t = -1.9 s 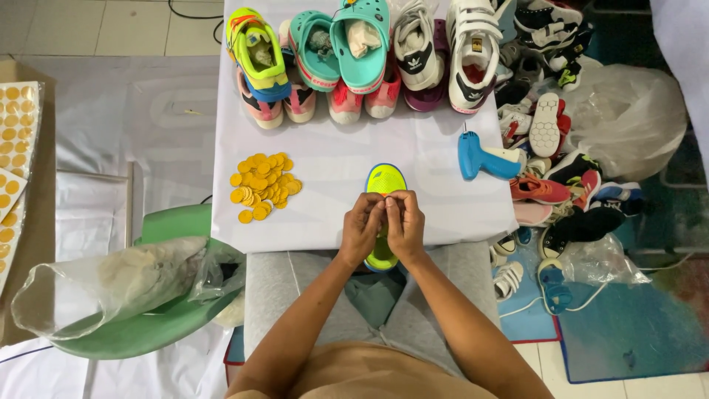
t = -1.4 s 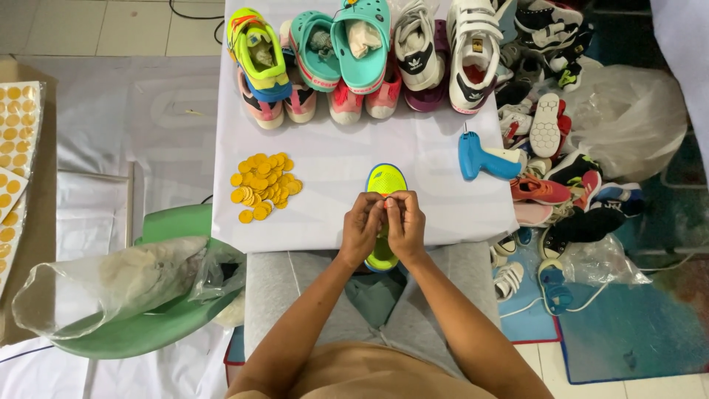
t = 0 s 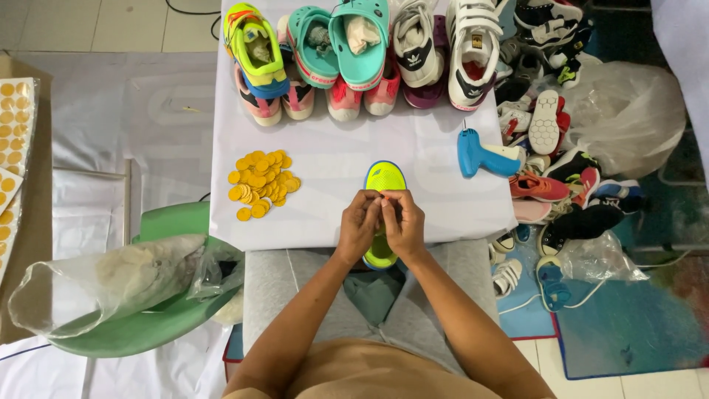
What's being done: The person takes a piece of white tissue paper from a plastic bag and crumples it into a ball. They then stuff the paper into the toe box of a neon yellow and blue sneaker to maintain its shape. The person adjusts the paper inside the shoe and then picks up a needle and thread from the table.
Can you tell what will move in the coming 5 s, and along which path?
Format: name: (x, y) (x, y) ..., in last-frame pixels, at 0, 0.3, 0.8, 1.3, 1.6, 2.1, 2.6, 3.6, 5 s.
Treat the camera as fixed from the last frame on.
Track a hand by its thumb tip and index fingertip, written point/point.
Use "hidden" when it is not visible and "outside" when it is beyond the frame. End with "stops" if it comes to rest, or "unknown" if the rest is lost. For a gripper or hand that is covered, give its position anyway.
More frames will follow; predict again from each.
left hand: (378, 201)/(385, 199) (376, 200)/(382, 201) (376, 202)/(383, 203) (374, 201)/(383, 202) (371, 202)/(382, 203) (374, 205)/(381, 201) (375, 204)/(381, 201) (375, 206)/(382, 203) (371, 211)/(377, 212)

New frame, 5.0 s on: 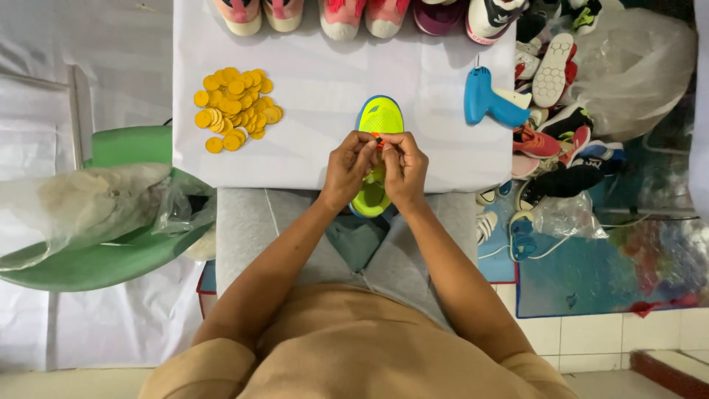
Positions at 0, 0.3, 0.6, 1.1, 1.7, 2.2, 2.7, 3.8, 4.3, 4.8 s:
thin dark tag string with a round yellow tag: (379, 141) (378, 141) (379, 144) (381, 145) (399, 149) (404, 154) (396, 156) (394, 156) stops
left hand: (371, 142)/(378, 143) (371, 145)/(378, 146) (371, 149)/(378, 149) (373, 151)/(379, 152) (344, 142)/(349, 128) (336, 149)/(339, 140) (344, 166)/(349, 157) (330, 164)/(336, 162) (356, 160)/(371, 151) (363, 165)/(371, 146)
right hand: (389, 144)/(379, 138) (386, 146)/(378, 139) (384, 149)/(378, 141) (387, 151)/(382, 144) (427, 144)/(426, 130) (413, 151)/(406, 155) (403, 156)/(396, 164) (398, 152)/(397, 162) stops

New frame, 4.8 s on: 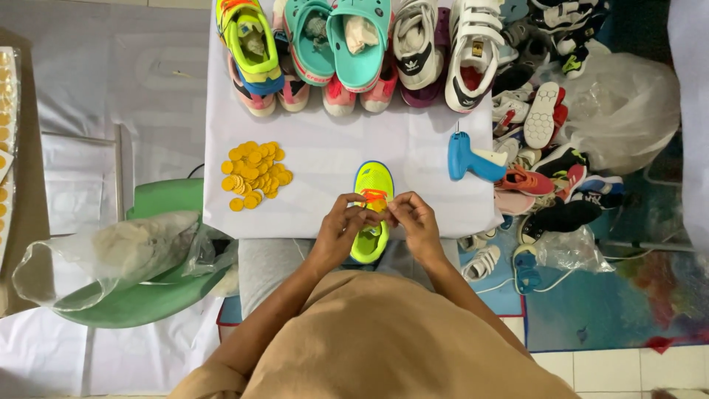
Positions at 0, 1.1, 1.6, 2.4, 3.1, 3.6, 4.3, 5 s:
left hand: (360, 215)/(366, 200) (377, 217)/(378, 211) (379, 220)/(379, 216) (377, 220)/(378, 217) (375, 220)/(373, 221) (371, 221)/(372, 223) stops
right hand: (392, 205)/(392, 206) (391, 210)/(390, 205) (388, 209)/(385, 206) (387, 214)/(384, 214) (381, 217)/(379, 210) (371, 228)/(374, 212) stops

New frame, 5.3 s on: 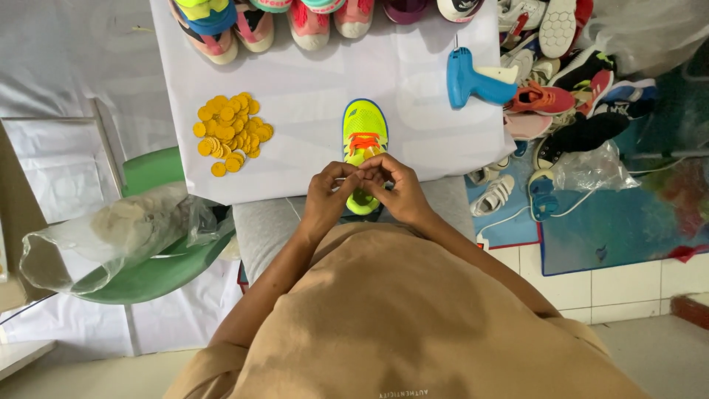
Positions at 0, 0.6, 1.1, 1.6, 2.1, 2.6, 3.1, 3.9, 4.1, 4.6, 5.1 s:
thin dark tag string with a round yellow tag: (363, 167) (362, 169) (367, 169) (367, 171) (365, 170) (371, 162) (382, 152) (388, 146) (392, 143) (405, 138) (405, 145)
left hand: (358, 175)/(360, 179) (358, 176)/(361, 182) (359, 176)/(363, 178) (360, 179)/(363, 176) (362, 181)/(364, 178) (351, 171)/(351, 163) (367, 174)/(365, 158) (369, 175)/(368, 155) (366, 172)/(361, 167) (368, 170)/(367, 171) (368, 179)/(368, 177)
right hand: (358, 182)/(360, 169) (358, 183)/(361, 173) (363, 179)/(366, 166) (363, 179)/(366, 165) (362, 184)/(363, 169) (379, 166)/(380, 152) (389, 158)/(392, 142) (395, 148)/(398, 135) (404, 141)/(408, 129) (425, 128)/(424, 117) (420, 134)/(420, 125)

